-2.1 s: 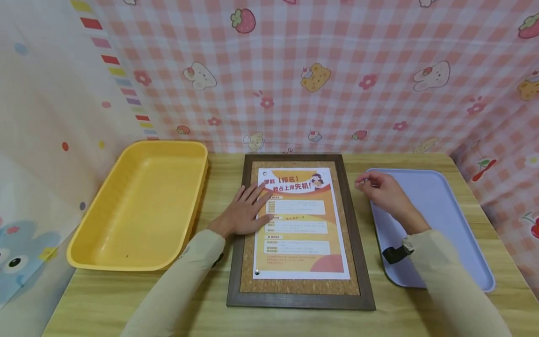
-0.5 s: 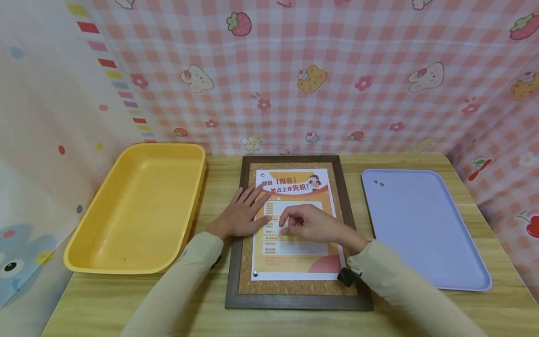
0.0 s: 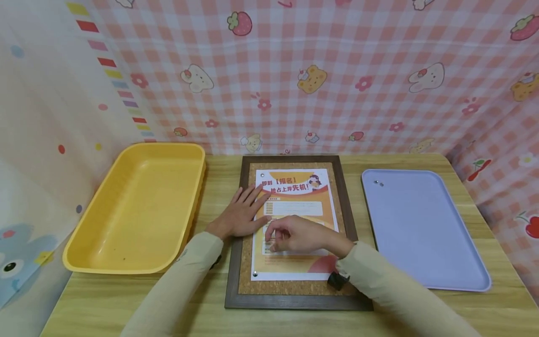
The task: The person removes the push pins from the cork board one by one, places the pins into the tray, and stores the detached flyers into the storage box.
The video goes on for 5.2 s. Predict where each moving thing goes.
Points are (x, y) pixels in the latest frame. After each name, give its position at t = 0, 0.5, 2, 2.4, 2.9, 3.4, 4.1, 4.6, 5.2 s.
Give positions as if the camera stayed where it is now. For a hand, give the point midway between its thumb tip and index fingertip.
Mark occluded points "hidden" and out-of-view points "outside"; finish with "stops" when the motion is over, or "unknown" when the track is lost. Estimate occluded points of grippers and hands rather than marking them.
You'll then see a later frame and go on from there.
right hand: (268, 243) (261, 257) (255, 270) stops

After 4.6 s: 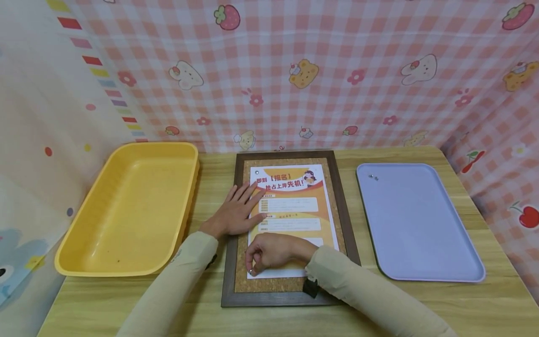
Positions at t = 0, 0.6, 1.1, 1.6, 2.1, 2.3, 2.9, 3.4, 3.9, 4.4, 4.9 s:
silver push pin: (251, 271) (251, 272) hidden hidden hidden hidden hidden hidden (273, 256) (293, 240) (311, 221)
right hand: (251, 269) (251, 269) (251, 269) (252, 268) (252, 269) (252, 269) (252, 268) (254, 262) (274, 247) (291, 236) (308, 217)

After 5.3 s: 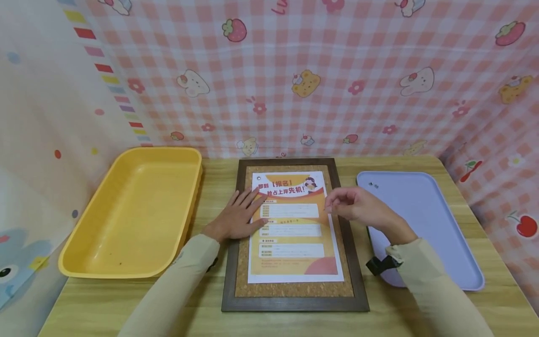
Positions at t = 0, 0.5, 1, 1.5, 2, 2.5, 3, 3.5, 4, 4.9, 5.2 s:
silver push pin: (326, 211) (340, 199) (357, 188) (377, 181) (386, 183) (386, 181) (382, 184) (380, 187) stops
right hand: (325, 207) (337, 196) (352, 186) (371, 181) (379, 182) (379, 179) (377, 181) stops

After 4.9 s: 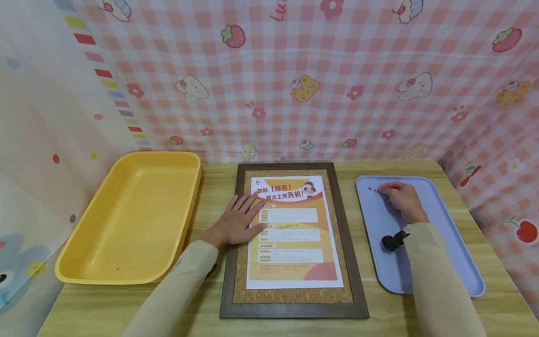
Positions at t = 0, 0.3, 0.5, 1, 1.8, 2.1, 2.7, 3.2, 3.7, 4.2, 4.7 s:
right hand: (374, 187) (374, 186) (375, 185) (361, 171) (303, 172) (287, 177) (265, 180) (257, 182) stops

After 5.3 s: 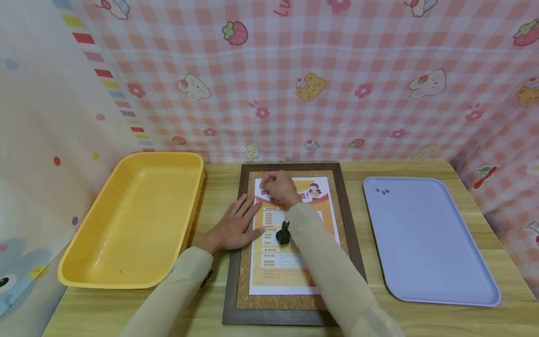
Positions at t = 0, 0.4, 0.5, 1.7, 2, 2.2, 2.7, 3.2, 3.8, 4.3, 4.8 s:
silver push pin: (261, 183) (261, 183) (261, 183) (266, 185) (271, 185) (275, 186) (287, 187) (303, 188) (325, 188) (347, 188) (374, 188)
right hand: (261, 185) (260, 185) (260, 185) (265, 183) (269, 184) (273, 184) (286, 185) (301, 187) (321, 187) (343, 185) (368, 186)

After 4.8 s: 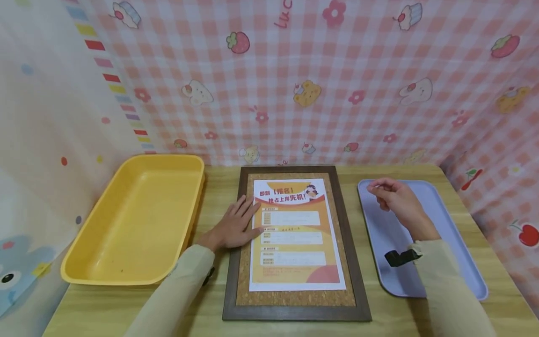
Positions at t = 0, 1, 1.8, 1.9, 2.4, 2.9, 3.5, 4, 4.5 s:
silver push pin: (368, 188) (387, 193) stops
right hand: (362, 186) (380, 190) (381, 193) (381, 193) (380, 193) (379, 193) (379, 193) (367, 179) (324, 179)

